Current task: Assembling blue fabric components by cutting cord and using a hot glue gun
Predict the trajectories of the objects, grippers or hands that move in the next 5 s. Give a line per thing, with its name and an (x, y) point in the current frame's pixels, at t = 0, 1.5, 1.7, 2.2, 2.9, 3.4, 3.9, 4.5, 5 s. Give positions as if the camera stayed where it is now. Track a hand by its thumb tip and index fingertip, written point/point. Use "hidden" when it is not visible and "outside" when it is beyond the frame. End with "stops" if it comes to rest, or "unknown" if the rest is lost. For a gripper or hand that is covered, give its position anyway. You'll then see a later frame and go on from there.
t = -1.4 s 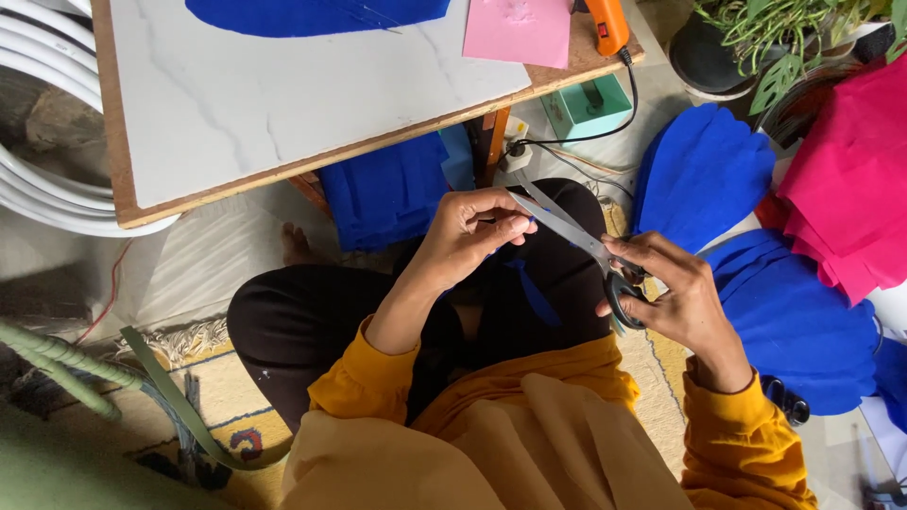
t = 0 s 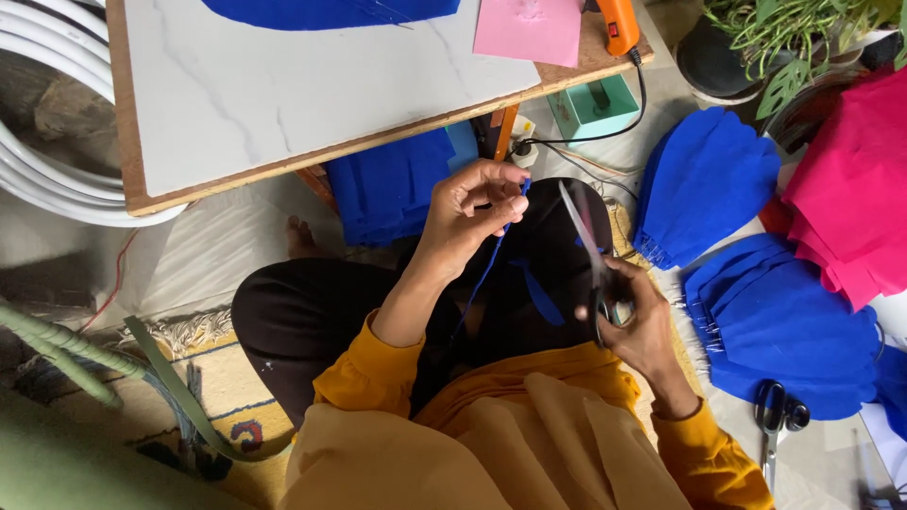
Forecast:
black-handled scissors: (595, 269) (632, 236) (588, 262) (557, 256) (556, 269) stops
blue fabric-wrapped wire: (493, 255) (513, 254) (509, 259) (465, 247) (455, 40) (346, 50) (355, 63) stops
left hand: (527, 201)/(524, 175) (539, 213)/(536, 192) (526, 203)/(525, 180) (428, 167)/(426, 145) (361, 52)/(333, 26) (339, 97)/(322, 70) (334, 97)/(320, 74) (333, 101)/(320, 76) (390, 140)/(395, 115)
right hand: (577, 310)/(605, 262) (609, 265)/(646, 234) (587, 299)/(605, 276) (534, 287)/(523, 267) (468, 60)/(475, 52) outside/(380, 8) (362, 48)/(365, 34) outside (454, 68)/(447, 63)

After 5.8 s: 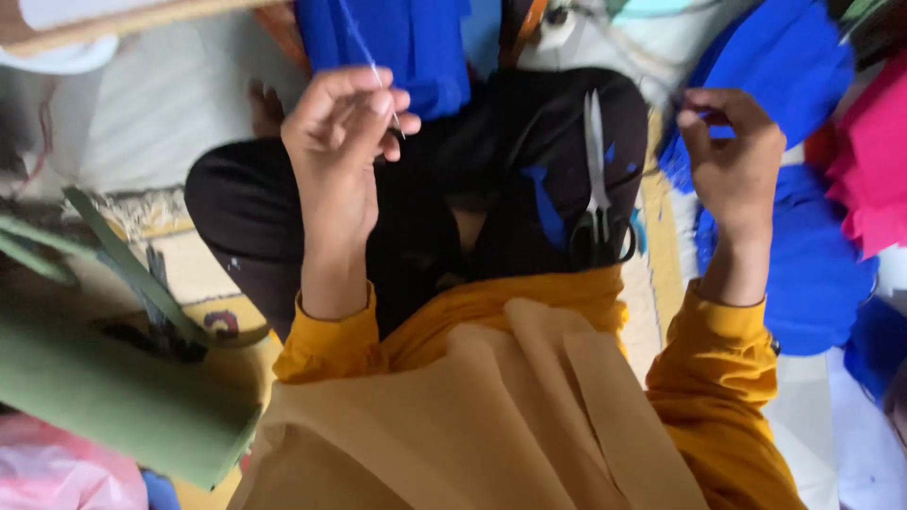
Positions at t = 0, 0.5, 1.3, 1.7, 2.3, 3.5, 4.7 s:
blue fabric-wrapped wire: (354, 31) outside outside outside outside outside outside
orange hot glue gun: hidden hidden (698, 75) (659, 84) (650, 102) (643, 99) outside
left hand: (388, 98)/(383, 76) (402, 85)/(400, 65) (469, 79)/(470, 47) (475, 95)/(478, 58) (473, 93)/(477, 63) (464, 100)/(470, 77) (431, 116)/(428, 79)

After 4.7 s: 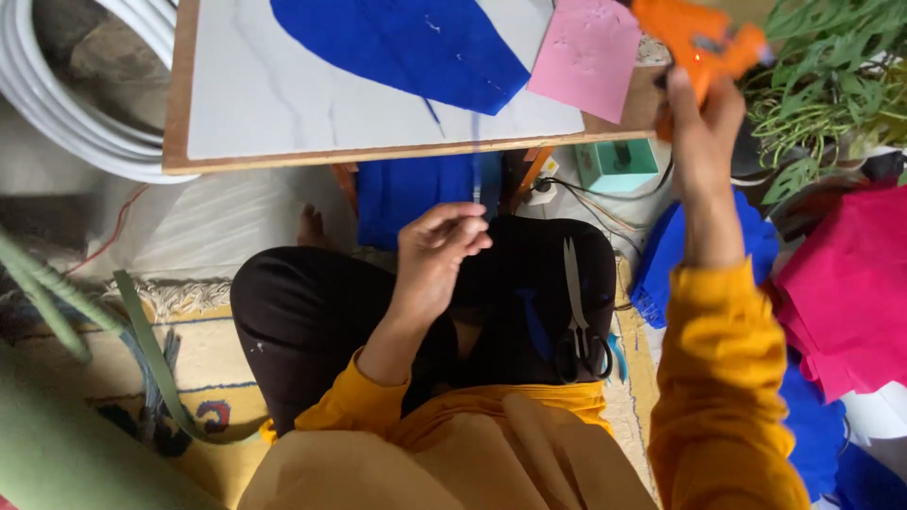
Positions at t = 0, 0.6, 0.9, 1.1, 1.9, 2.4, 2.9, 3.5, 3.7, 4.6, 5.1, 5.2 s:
black-handled scissors: (578, 317) (578, 317) (578, 317) (578, 317) (578, 317) (578, 317) (596, 300) (597, 337) (597, 313) (593, 300) (605, 299) (608, 300)
blue fabric-wrapped wire: (476, 135) (443, 209) (451, 233) (453, 237) (522, 238) (580, 222) (566, 168) (549, 127) (545, 127) (548, 121) (571, 121) (578, 123)
small blue fabric strip: (536, 326) (536, 326) (536, 326) (536, 326) (569, 318) (604, 301) (622, 236) (613, 196) (612, 207) (617, 207) (631, 223) (634, 228)
left hand: (478, 229)/(478, 205) (450, 244)/(448, 231) (460, 265)/(456, 252) (468, 275)/(463, 265) (519, 287)/(530, 281) (588, 303)/(592, 272) (599, 241)/(591, 200) (589, 201)/(573, 154) (591, 213)/(575, 166) (598, 215)/(585, 166) (611, 227)/(605, 182) (614, 228)/(610, 183)

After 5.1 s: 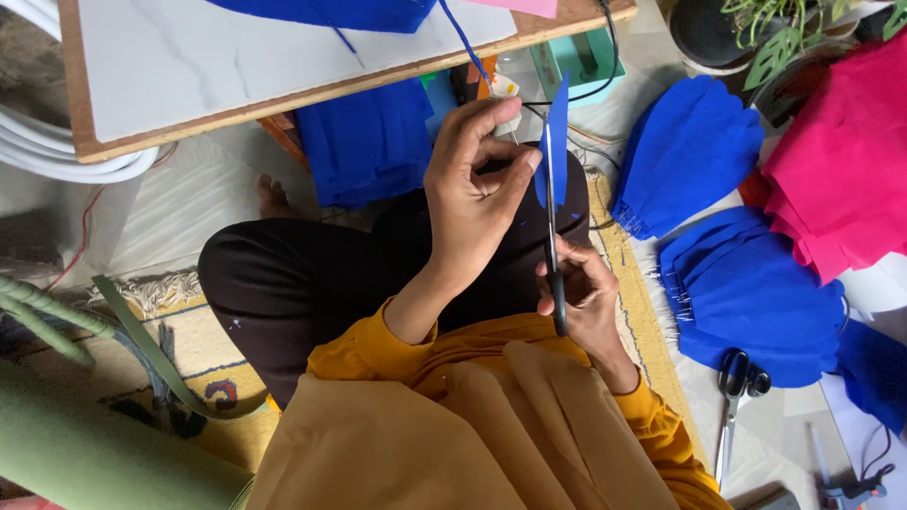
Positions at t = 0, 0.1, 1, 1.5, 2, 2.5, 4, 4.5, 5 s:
black-handled scissors: (553, 234) (555, 234) (576, 244) (606, 224) (550, 237) (543, 253) stops
blue fabric-wrapped wire: (463, 40) (470, 39) (507, 57) (508, 86) (515, 161) (507, 184) (486, 114) (509, 111) (506, 109)
small blue fabric strip: (556, 146) (560, 150) (582, 174) (554, 211) (503, 294) (503, 294) (566, 215) (500, 197) (499, 200)
left hand: (538, 155)/(515, 104) (538, 155)/(521, 104) (563, 177)/(553, 129) (552, 194)/(549, 150) (531, 224)/(526, 197) (518, 225)/(520, 204) (490, 229)/(488, 213) (491, 236)/(484, 205) (493, 237)/(488, 202)
right hand: (532, 303)/(554, 240) (539, 312)/(555, 239) (553, 316)/(565, 253) (567, 289)/(581, 254) (552, 276)/(562, 258) (547, 269)/(547, 264) (566, 210)/(551, 201) (514, 194)/(513, 160) (514, 200)/(519, 162)

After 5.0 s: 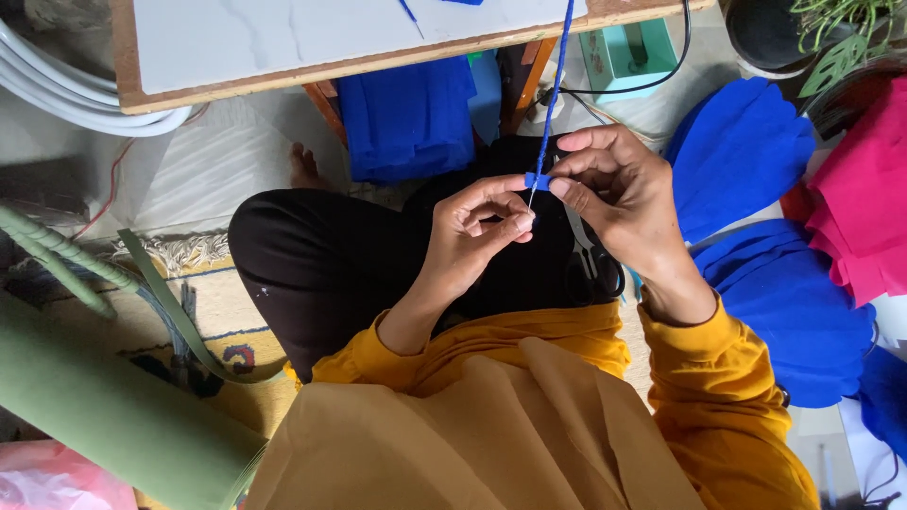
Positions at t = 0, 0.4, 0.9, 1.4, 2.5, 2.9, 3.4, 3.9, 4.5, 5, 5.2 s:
blue fabric-wrapped wire: (557, 85) (553, 85) (563, 84) (584, 83) (517, 103) (521, 107) (510, 109) (511, 112) (516, 115) (502, 116) (501, 116)
small blue fabric strip: (539, 181) (541, 185) (540, 186) (550, 185) (523, 212) stops
left hand: (529, 219)/(526, 183) (527, 221)/(528, 186) (531, 222)/(530, 190) (518, 207)/(533, 178) (522, 186)/(522, 171) (522, 193)/(522, 178) (524, 194)/(524, 178) (513, 191)/(517, 172) (520, 194)/(522, 179) (499, 185)/(508, 173) (501, 186)/(508, 172)
right hand: (555, 182)/(564, 143) (554, 183)/(550, 158) (551, 186)/(547, 186) (542, 191)/(544, 181) (532, 207)/(523, 213) (528, 217)/(522, 219) (527, 214)/(522, 219) (536, 204)/(518, 208) (520, 217)/(518, 217) (539, 197)/(512, 195) (533, 203)/(511, 207)

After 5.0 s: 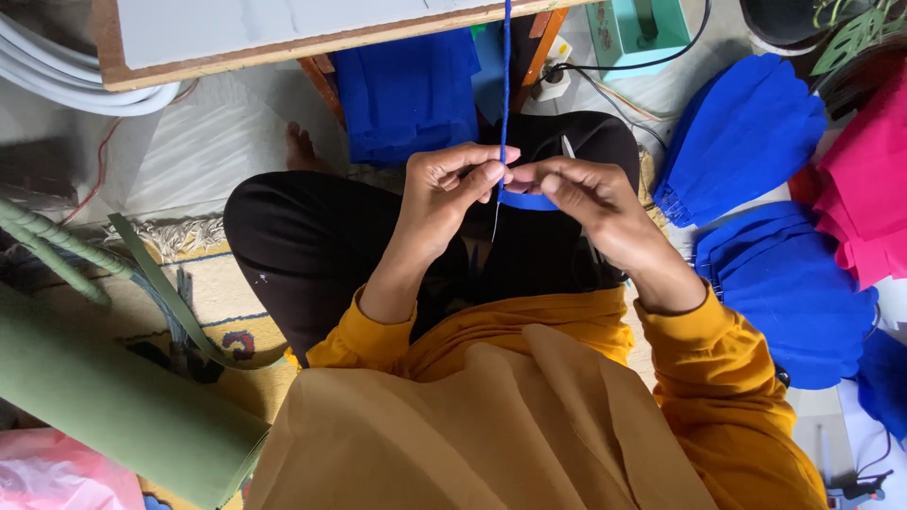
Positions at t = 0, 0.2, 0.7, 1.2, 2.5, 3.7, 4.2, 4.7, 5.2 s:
blue fabric-wrapped wire: (506, 92) (505, 92) (514, 87) (498, 87) (507, 87) (527, 93) (510, 96) (506, 94) (515, 90)
small blue fabric strip: (527, 200) (523, 200) (515, 200) (538, 192) hidden (523, 188) (517, 196) (521, 190) (547, 190)
left hand: (502, 167)/(511, 154) (504, 168)/(511, 153) (517, 178)/(520, 162) (513, 172)/(508, 158) (520, 167)/(513, 168) (509, 166)/(532, 168) (512, 180)/(523, 180) (512, 170)/(520, 170) (524, 162)/(516, 159)
right hand: (544, 180)/(515, 177) (538, 187)/(514, 190) (520, 197)/(516, 203) (521, 184)/(515, 189) (524, 188)/(524, 187) (515, 198)/(512, 198) (515, 203)/(515, 215) (527, 188)/(524, 184) (522, 184)/(526, 179)

